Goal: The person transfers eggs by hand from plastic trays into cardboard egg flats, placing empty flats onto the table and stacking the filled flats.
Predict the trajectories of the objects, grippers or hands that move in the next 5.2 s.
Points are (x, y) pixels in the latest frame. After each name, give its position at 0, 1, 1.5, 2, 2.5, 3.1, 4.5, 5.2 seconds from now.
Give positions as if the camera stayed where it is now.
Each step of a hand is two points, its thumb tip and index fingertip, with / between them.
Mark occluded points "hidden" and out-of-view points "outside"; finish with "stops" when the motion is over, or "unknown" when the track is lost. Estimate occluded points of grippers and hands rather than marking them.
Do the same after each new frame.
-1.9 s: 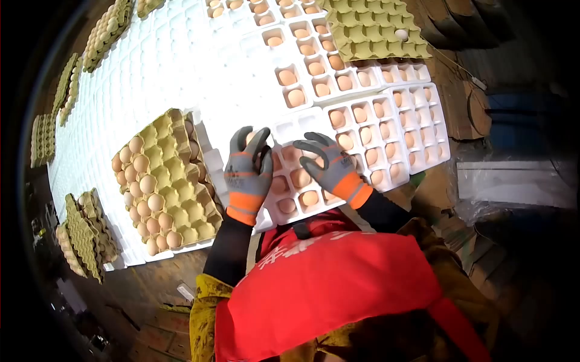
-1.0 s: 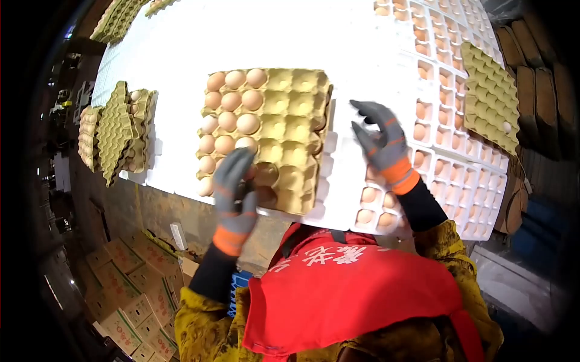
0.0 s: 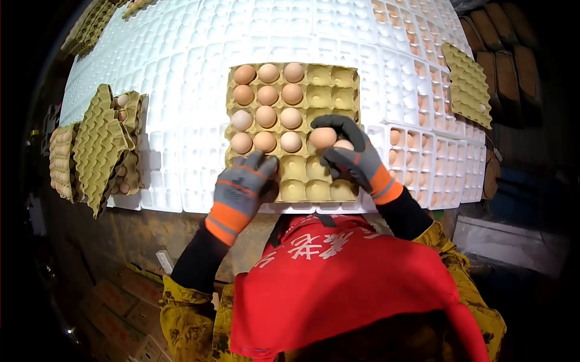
handful of brown eggs: (269, 186) (395, 116) (403, 104) (416, 82) hidden hidden hidden hidden
handful of brown eggs: (331, 141) (422, 118) (430, 87) (425, 72) hidden hidden hidden hidden
handful of brown eggs: hidden hidden hidden (266, 157) (246, 164) (264, 117) (367, 70) (367, 70)
handful of brown eggs: (291, 118) (291, 118) (291, 118) (291, 118) (291, 120) (323, 75) (412, 42) hidden
left hand: (269, 180)/(273, 163) (384, 124)/(394, 98) (408, 99)/(408, 86) (414, 86)/(414, 68) (245, 152)/(223, 138) (259, 123)/(258, 107) (398, 51)/(396, 33) (250, 171)/(233, 162)
right hand: (324, 151)/(318, 131) (418, 124)/(424, 110) (425, 84)/(424, 73) (427, 73)/(426, 64) (295, 130)/(286, 107) (312, 75)/(309, 57) (411, 37)/(412, 29) (269, 66)/(262, 62)

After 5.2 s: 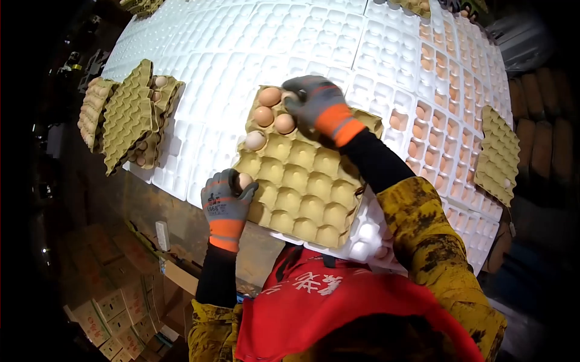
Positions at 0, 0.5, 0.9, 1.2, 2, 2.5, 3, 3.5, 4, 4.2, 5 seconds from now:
yellow-green cardboard egg flat: (304, 170) (304, 170) (304, 170) (304, 170) (304, 170) (304, 170) (304, 170) (301, 163) (344, 169) (372, 173) (429, 222)
pale whitish egg: (255, 140) (255, 140) (255, 140) (255, 140) (255, 140) (255, 140) (255, 140) (256, 139) (287, 124) (311, 112) (419, 182)
handful of brown eggs: (243, 181) (235, 204) (235, 208) (307, 134) (409, 77) hidden hidden hidden hidden hidden hidden
handful of brown eggs: (290, 97) (301, 97) (268, 96) (423, 86) (436, 74) hidden hidden hidden hidden hidden hidden
brown egg: (263, 116) (263, 116) (263, 116) (263, 116) (263, 116) (263, 116) (388, 45) hidden hidden hidden hidden
left hand: (249, 189)/(236, 176) (229, 223)/(236, 203) (227, 213)/(229, 196) (312, 143)/(315, 115) (410, 51)/(408, 40) (210, 113)/(209, 100) (234, 189)/(229, 171) (238, 186)/(229, 159) (249, 200)/(238, 156) (266, 219)/(243, 165) (385, 255)/(386, 216)
right hand: (290, 95)/(286, 88) (285, 102)/(282, 86) (271, 95)/(262, 91) (415, 88)/(428, 80) (440, 74)/(441, 66) (306, 91)/(295, 79) (379, 45)/(389, 36) (246, 159)/(248, 125) (289, 172)/(325, 103) (331, 171)/(368, 91) (437, 224)/(450, 185)

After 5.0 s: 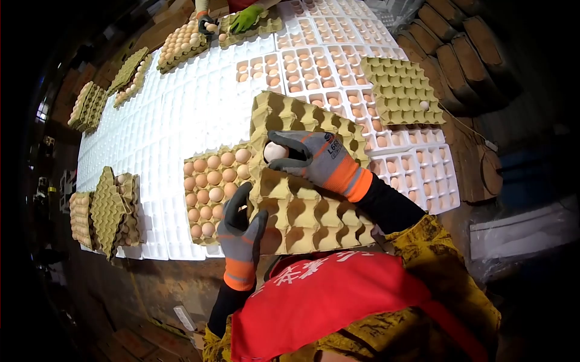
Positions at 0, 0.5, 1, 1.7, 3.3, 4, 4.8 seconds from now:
yellow-green cardboard egg flat: (313, 176) (310, 177) (312, 179) (300, 182) (231, 152) (124, 186) (140, 189)
pale whitish egg: (275, 153) (276, 154) (283, 151) (408, 94) hidden hidden (456, 95)
left hand: (261, 214)/(246, 186) (263, 214)/(249, 189) (265, 214)/(252, 190) (256, 222)/(246, 202) (279, 183)/(271, 180) (201, 168)/(187, 167) (407, 155)/(404, 150)
right hand: (277, 168)/(272, 137) (275, 169)/(271, 143) (283, 161)/(276, 139) (414, 88)/(416, 86) (284, 145)/(274, 129) (395, 145)/(395, 133) (428, 149)/(423, 143)

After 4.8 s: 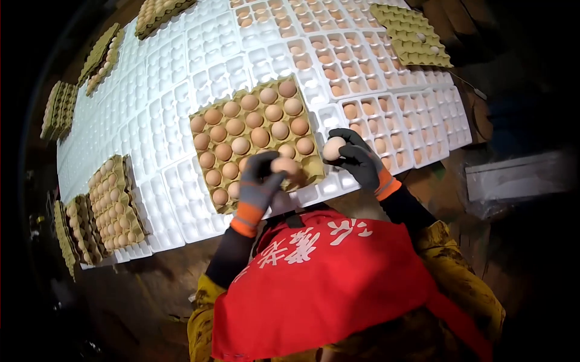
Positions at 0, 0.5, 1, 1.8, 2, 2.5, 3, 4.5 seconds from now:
handful of brown eggs: (284, 167) (278, 161) (271, 128) (201, 39) (194, 48) (207, 46) (207, 46) hidden
handful of brown eggs: (333, 148) (341, 134) (300, 127) (222, 27) (239, 20) hidden hidden hidden
handful of brown eggs: hidden hidden hidden hidden hidden hidden (266, 110) (225, 117)
handful of brown eggs: hidden hidden hidden hidden hidden (278, 100) (292, 95) (261, 92)
left hand: (280, 172)/(277, 160) (291, 168)/(288, 146) (269, 141)/(273, 119) (204, 44)/(196, 37) (198, 54)/(199, 45) (175, 59)/(169, 49) (267, 113)/(266, 99) (212, 111)/(222, 101)
right hand: (341, 148)/(333, 135) (342, 128)/(325, 112) (307, 141)/(298, 119) (218, 34)/(227, 23) (230, 25)/(231, 20) (252, 19)/(252, 8) (294, 102)/(291, 83) (269, 107)/(259, 84)

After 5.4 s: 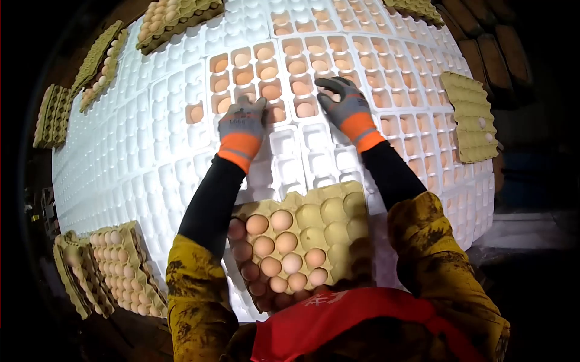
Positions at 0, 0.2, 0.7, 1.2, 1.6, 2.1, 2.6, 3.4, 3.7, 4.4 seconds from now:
handful of brown eggs: (246, 101) (225, 104) hidden hidden hidden hidden hidden hidden hidden hidden
handful of brown eggs: (330, 96) (345, 107) (246, 132) (188, 168) hidden hidden hidden hidden hidden hidden
handful of brown eggs: hidden hidden hidden (278, 310) (296, 305) (304, 302) (289, 261) (252, 150) (232, 156) (231, 159)
handful of brown eggs: hidden hidden hidden (315, 304) (322, 297) (321, 290) (319, 268) (307, 140) (342, 120) (347, 160)
handful of brown eggs: hidden hidden hidden hidden hidden hidden hidden hidden (240, 250) (252, 256)
left hand: (264, 117)/(261, 102) (235, 107)/(232, 86) (175, 150)/(165, 134) (244, 274)/(235, 257) (309, 316)/(309, 303) (303, 302)/(300, 293) (289, 272)/(294, 257) (250, 152)/(245, 133) (237, 160)/(236, 137) (258, 273)/(258, 259)
right hand: (320, 95)/(319, 82) (343, 91)/(338, 77) (238, 140)/(228, 119) (286, 174)/(273, 156) (326, 304)/(318, 294) (322, 292)/(320, 276) (321, 273)/(316, 248) (293, 145)/(292, 126) (330, 120)/(328, 98) (309, 269)/(301, 249)

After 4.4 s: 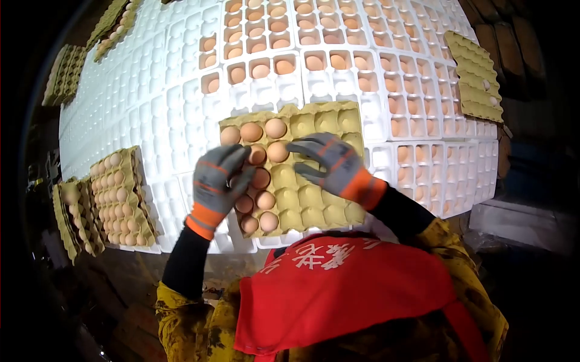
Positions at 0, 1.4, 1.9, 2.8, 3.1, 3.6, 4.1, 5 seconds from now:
handful of brown eggs: (243, 159) (220, 114) (243, 90) (237, 102) (237, 102) (237, 102) hidden hidden
handful of brown eggs: (277, 152) (285, 93) (336, 68) (340, 88) (340, 88) (340, 88) hidden hidden
handful of brown eggs: hidden (238, 183) (238, 183) (238, 186) (218, 184) (221, 163) (345, 116) (396, 191)
handful of brown eggs: hidden (258, 178) (258, 178) (289, 171) (269, 196) (265, 200) (378, 105) (407, 179)
left hand: (245, 170)/(247, 149) (221, 119)/(211, 102) (246, 89)/(246, 67) (236, 193)/(231, 178) (222, 178)/(216, 165) (223, 169)/(215, 155) (351, 125)/(352, 105) (396, 203)/(413, 189)
right hand: (297, 169)/(291, 145) (278, 107)/(281, 81) (322, 67)/(316, 61) (272, 187)/(267, 170) (270, 210)/(265, 189) (271, 227)/(269, 221) (378, 105)/(385, 94) (417, 184)/(419, 167)

